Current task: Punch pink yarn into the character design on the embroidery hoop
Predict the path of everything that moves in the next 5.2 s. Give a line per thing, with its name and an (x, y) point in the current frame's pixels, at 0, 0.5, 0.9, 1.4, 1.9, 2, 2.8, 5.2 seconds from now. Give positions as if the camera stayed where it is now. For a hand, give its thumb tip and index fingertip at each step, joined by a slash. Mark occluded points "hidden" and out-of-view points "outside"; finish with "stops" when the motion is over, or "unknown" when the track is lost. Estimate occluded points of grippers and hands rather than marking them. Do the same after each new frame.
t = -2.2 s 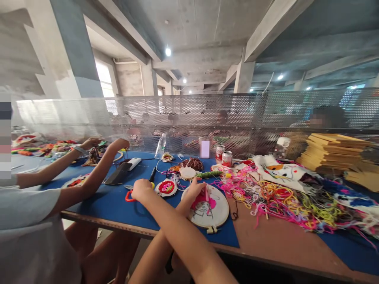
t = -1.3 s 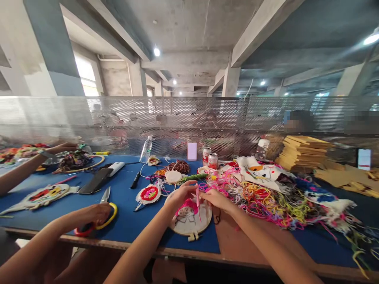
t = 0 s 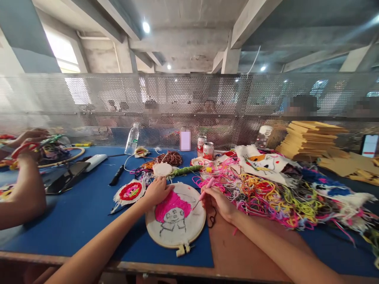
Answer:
embroidery hoop with pink character design: (176, 215) (178, 209) (192, 203) (196, 201) (194, 201) (194, 201) (194, 201) hidden
pink punch needle: (206, 189) (210, 185) (222, 177) (226, 176) (223, 176) (223, 177) (221, 179) (212, 183)
left hand: (173, 184)/(167, 187) (173, 177)/(169, 172) (178, 180)/(182, 173) (178, 197)/(184, 171) (172, 195)/(184, 171) stops
right hand: (204, 187)/(202, 195) (208, 184)/(206, 192) (222, 175)/(219, 178) (221, 178)/(221, 174) (220, 178)/(220, 178) (220, 179)/(220, 177) (218, 181)/(215, 183) (207, 185)/(206, 185)

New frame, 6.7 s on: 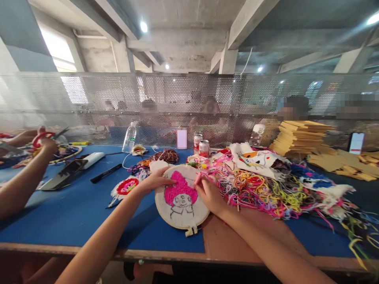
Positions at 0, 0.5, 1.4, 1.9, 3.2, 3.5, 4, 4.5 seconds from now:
pink punch needle: (197, 180) (193, 188) (211, 179) (207, 182) (203, 180) (204, 180) (202, 182) (203, 187)
left hand: (177, 182)/(177, 173) (176, 177)/(176, 176) (176, 176)/(177, 164) (176, 177)/(176, 164) (173, 171)/(173, 164) (173, 173)/(173, 161) (174, 177)/(175, 164) (175, 176)/(176, 164)
right hand: (195, 184)/(194, 186) (190, 194)/(190, 195) (203, 184)/(199, 188) (201, 187)/(199, 190) (199, 186)/(199, 188) (201, 186)/(199, 188) (199, 188)/(198, 190) (196, 194)/(196, 198)

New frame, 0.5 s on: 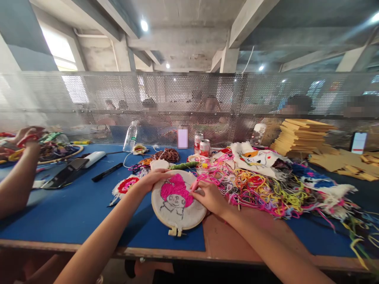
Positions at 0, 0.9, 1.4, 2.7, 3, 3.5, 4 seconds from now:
pink punch needle: (194, 187) (211, 178) (208, 181) (204, 179) (205, 179) (202, 181) (204, 186)
left hand: (177, 176)/(177, 175) (177, 175)/(178, 163) (177, 176)/(177, 163) (174, 170)/(174, 163) (174, 172)/(174, 160) (175, 176)/(176, 163) (175, 175)/(177, 163)
right hand: (190, 193)/(191, 193) (204, 183)/(200, 187) (202, 186)/(200, 189) (200, 185)/(200, 187) (202, 185)/(200, 187) (200, 187)/(199, 189) (197, 193)/(196, 197)

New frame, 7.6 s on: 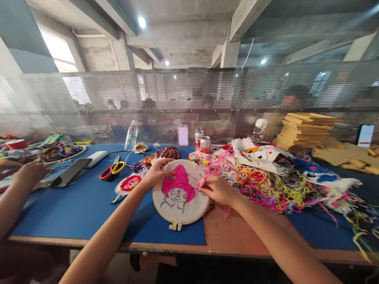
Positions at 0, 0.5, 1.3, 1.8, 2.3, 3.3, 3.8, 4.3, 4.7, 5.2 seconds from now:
pink punch needle: (203, 182) (208, 172) (204, 176) (209, 170) (206, 173) (208, 172) (206, 179) (210, 169) (211, 169) (208, 173)
right hand: (199, 188)/(200, 191) (206, 179)/(203, 181) (202, 184)/(202, 188) (206, 178)/(204, 182) (204, 181)/(203, 184) (206, 180)/(205, 185) (205, 186)/(205, 189) (208, 175)/(206, 178) (209, 175)/(205, 178) (204, 181)/(206, 182)

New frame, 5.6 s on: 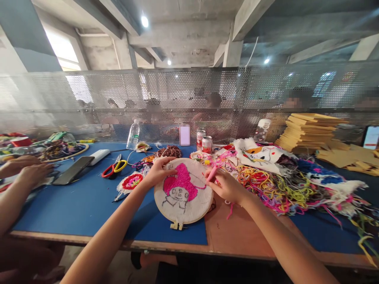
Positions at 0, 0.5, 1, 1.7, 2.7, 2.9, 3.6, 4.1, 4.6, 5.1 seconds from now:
pink punch needle: (211, 174) (211, 174) (215, 170) (211, 176) (215, 166) (211, 169) (209, 171) (211, 170) (208, 174) (209, 173)
right hand: (209, 182)/(206, 181) (207, 181)/(207, 183) (210, 176)/(210, 181) (207, 182)/(207, 186) (211, 172)/(207, 172) (208, 175)/(206, 176) (206, 178)/(204, 176) (209, 174)/(206, 174) (205, 180)/(205, 182) (206, 178)/(205, 181)

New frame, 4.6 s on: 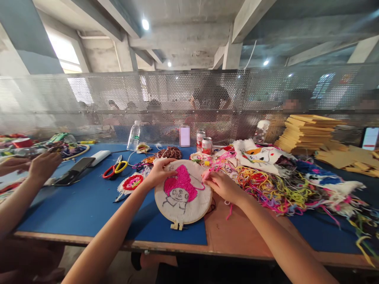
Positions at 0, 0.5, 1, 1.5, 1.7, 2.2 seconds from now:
pink punch needle: (207, 175) (209, 174) (209, 171) (208, 180) (209, 169) (214, 166)
right hand: (205, 181)/(204, 183) (206, 179)/(205, 182) (207, 177)/(205, 179) (204, 182)/(203, 187) (205, 177)/(204, 178) (210, 173)/(207, 172)

